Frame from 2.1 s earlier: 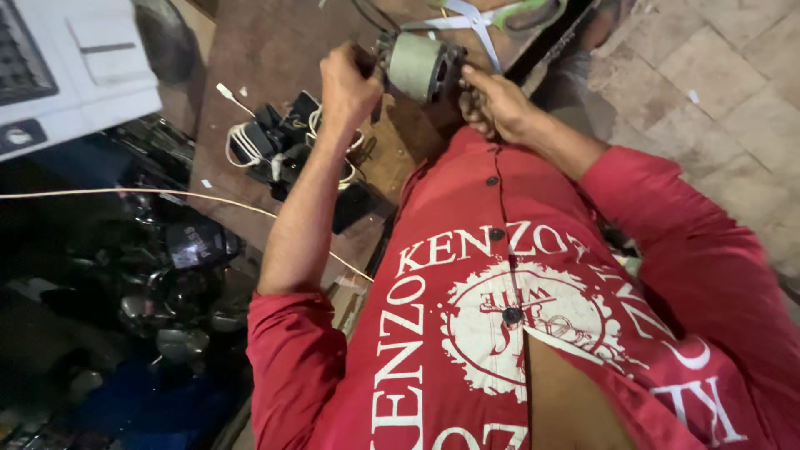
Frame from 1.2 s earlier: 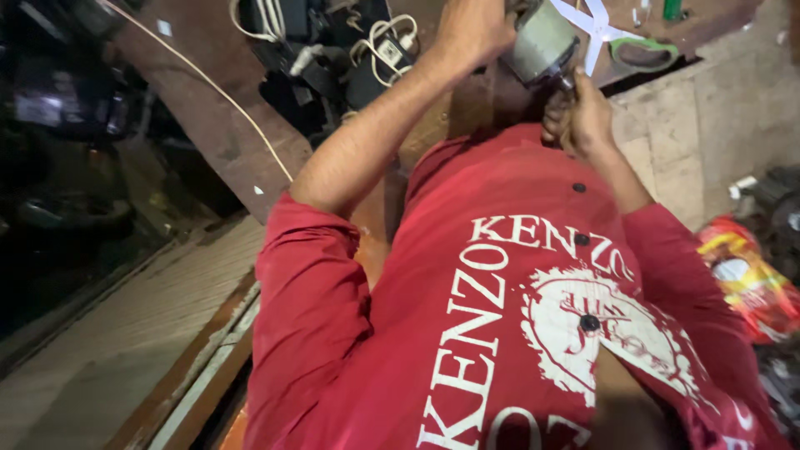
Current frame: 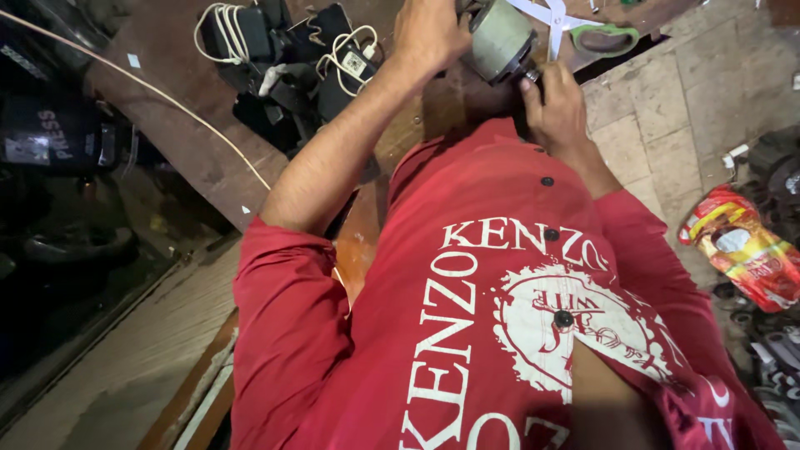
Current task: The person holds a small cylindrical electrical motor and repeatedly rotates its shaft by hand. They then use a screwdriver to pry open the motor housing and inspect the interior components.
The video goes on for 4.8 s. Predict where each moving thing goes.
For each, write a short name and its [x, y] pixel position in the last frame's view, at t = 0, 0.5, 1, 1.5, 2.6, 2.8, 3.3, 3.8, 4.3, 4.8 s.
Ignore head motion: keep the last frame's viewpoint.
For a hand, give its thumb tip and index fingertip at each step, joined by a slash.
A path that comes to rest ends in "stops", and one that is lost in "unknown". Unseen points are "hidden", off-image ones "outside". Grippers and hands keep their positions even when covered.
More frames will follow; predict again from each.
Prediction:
grey cylindrical electric motor: [499, 40] [500, 41] [500, 45] [501, 53] [501, 39] [495, 40] [500, 47] [500, 45] [479, 62] [468, 27]
small dark grey block: hidden hidden hidden hidden [356, 36] [358, 38] [361, 43] [374, 31] [389, 18] [389, 18]
left hand: [473, 20]/[455, 8] [470, 22]/outside [468, 23]/outside [473, 30]/[457, 7] [389, 53]/[384, 26] [402, 50]/[401, 33] [399, 47]/[408, 34] [429, 56]/[414, 36] [469, 84]/[430, 34] [462, 37]/outside
right hand: [529, 83]/[541, 73] [526, 85]/[538, 69] [535, 79]/[527, 75] [542, 68]/[536, 79] [544, 86]/[545, 86] [527, 93]/[531, 79] [526, 94]/[529, 82] [525, 94]/[529, 79] [520, 102]/[520, 90] [503, 74]/[510, 51]

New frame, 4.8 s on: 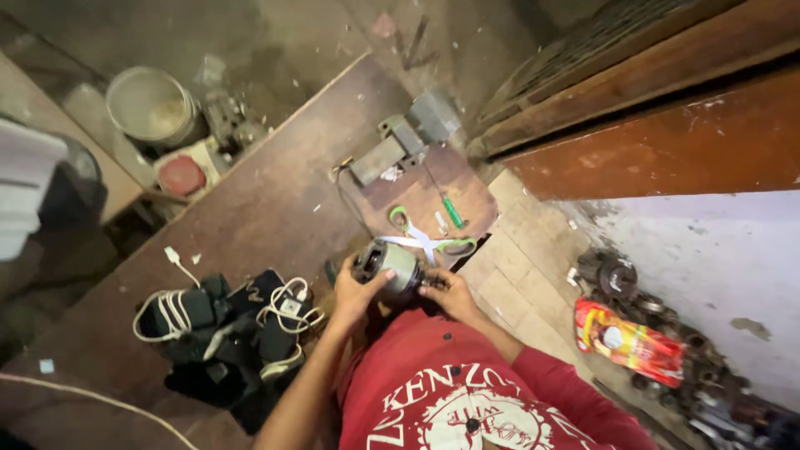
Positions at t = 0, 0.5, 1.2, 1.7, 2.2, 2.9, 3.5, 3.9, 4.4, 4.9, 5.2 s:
grey cylindrical electric motor: [390, 269] [387, 261] [387, 259] [388, 259] [386, 260] [390, 263] [390, 248] stops
left hand: [389, 277]/[364, 256] [386, 270]/[372, 257] [382, 267]/[371, 259] [383, 268]/[369, 260] [383, 270]/[371, 259] [385, 274]/[368, 270] [402, 268]/[401, 257] [397, 269]/[401, 261] stops
right hand: [421, 290]/[420, 276] [431, 257]/[422, 279] [433, 258]/[421, 270] [423, 272]/[423, 262] [419, 269]/[420, 255] [430, 260]/[424, 262] [408, 288]/[413, 260] [413, 269]/[412, 261] [414, 272]/[417, 252] [414, 268]/[413, 251] [420, 260]/[414, 248]

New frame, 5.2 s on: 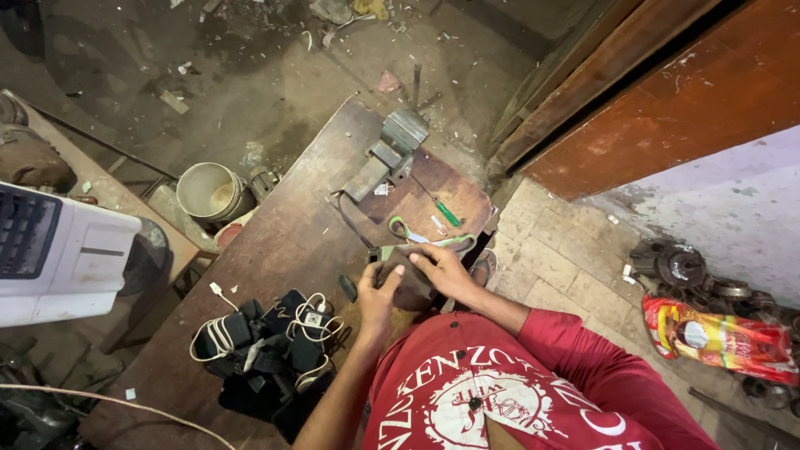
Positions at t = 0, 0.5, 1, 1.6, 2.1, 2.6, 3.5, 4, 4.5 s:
left hand: [397, 271]/[394, 266] [395, 271]/[398, 266] [384, 263]/[384, 253] [396, 266]/[390, 254] [398, 272]/[395, 260] [396, 271]/[399, 264] [400, 277]/[402, 268] [393, 278]/[392, 269] [417, 291]/[407, 281]
right hand: [411, 258]/[405, 249] [410, 266]/[411, 256] [410, 269]/[398, 253] [413, 265]/[405, 256] [407, 272]/[403, 256] [407, 274]/[404, 259] [409, 275]/[401, 266] [405, 275]/[403, 267] [413, 278]/[414, 268]

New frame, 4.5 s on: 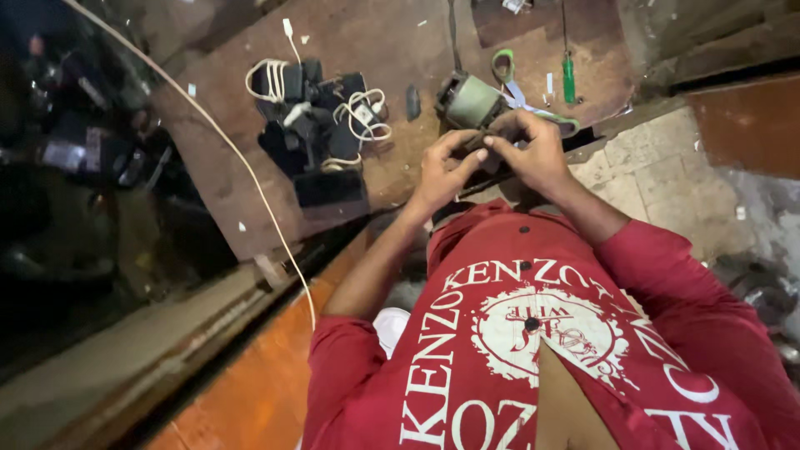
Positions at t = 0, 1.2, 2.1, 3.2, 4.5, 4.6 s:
grey cylindrical electric motor: [470, 101] [470, 101] [470, 101] [470, 101] [437, 94] [438, 93]
brown sandpaper piece: [476, 143] [492, 170] [453, 172] [455, 148] [414, 93] [415, 91]
left hand: [483, 158]/[480, 143] [489, 192]/[482, 164] [453, 182]/[441, 146] [457, 142]/[457, 130] [416, 100]/[418, 86] [417, 98]/[418, 83]
right hand: [489, 143]/[496, 132] [490, 186]/[488, 176] [462, 171]/[457, 160] [464, 138]/[462, 131] [493, 130]/[492, 127] [493, 129]/[493, 126]

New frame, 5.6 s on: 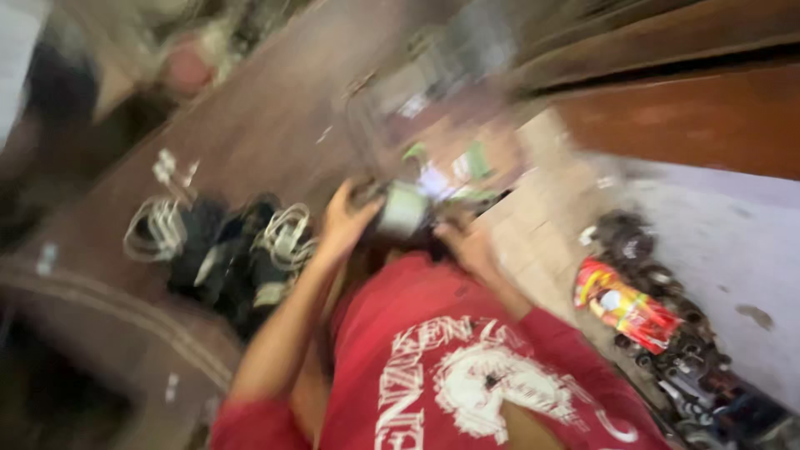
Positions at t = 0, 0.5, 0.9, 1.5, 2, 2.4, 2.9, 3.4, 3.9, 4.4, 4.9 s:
grey cylindrical electric motor: [400, 210] [415, 192] [409, 187] [407, 193] [408, 206] [397, 209] [394, 217] [387, 209] [385, 211] [375, 203] [375, 203]
brown sandpaper piece: [369, 187] [370, 179] [367, 171] [361, 176] [366, 185] [361, 191] [365, 197] [357, 193] [357, 194] [347, 250] [352, 244]
left hand: [382, 201]/[372, 177] [383, 182]/[378, 167] [380, 176]/[375, 162] [377, 181]/[372, 166] [383, 190]/[371, 173] [377, 195]/[364, 177] [379, 199]/[368, 183] [374, 193]/[365, 178] [374, 196]/[365, 181] [353, 222]/[353, 213] [367, 232]/[367, 218]
right hand: [439, 230]/[443, 214] [443, 213]/[446, 199] [439, 193]/[432, 204] [440, 212]/[443, 201] [441, 215]/[444, 209] [435, 219]/[439, 213] [438, 209]/[436, 232] [435, 210]/[435, 209] [429, 226]/[437, 216] [467, 201]/[464, 212] [461, 193]/[463, 196]

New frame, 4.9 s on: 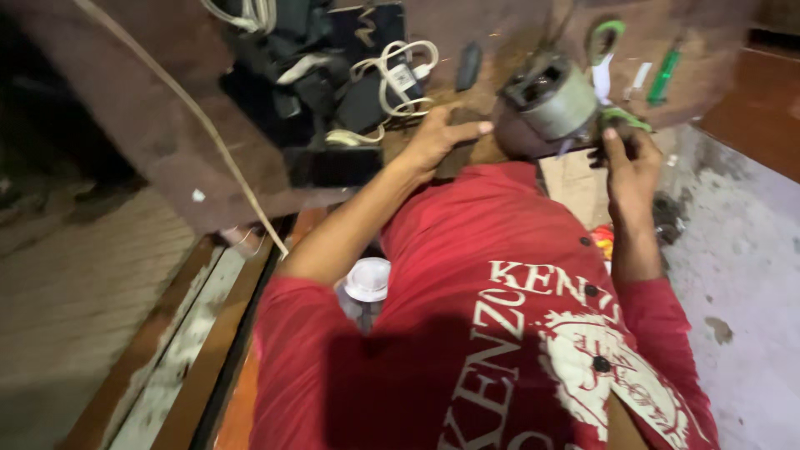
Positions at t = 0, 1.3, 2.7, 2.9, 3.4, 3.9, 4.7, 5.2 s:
grey cylindrical electric motor: [552, 99] [552, 99] [746, 243] [750, 255] [729, 249] [713, 243] [696, 250] [686, 233]
green-handled screwdriver: [670, 61] [670, 61] outside [766, 347] [728, 317] [704, 305] outside [697, 329]
brown sandpaper piece: [460, 138] hidden [512, 74] stops
left hand: [485, 130]/[487, 112] [501, 98]/[455, 55] [658, 273]/[755, 183] [648, 286]/[754, 199] [621, 277]/[720, 187] [603, 266]/[700, 185] [592, 267]/[684, 206] [584, 253]/[672, 191]
right hand: [608, 132]/[604, 136] [519, 153]/[586, 90] outside outside outside outside outside outside

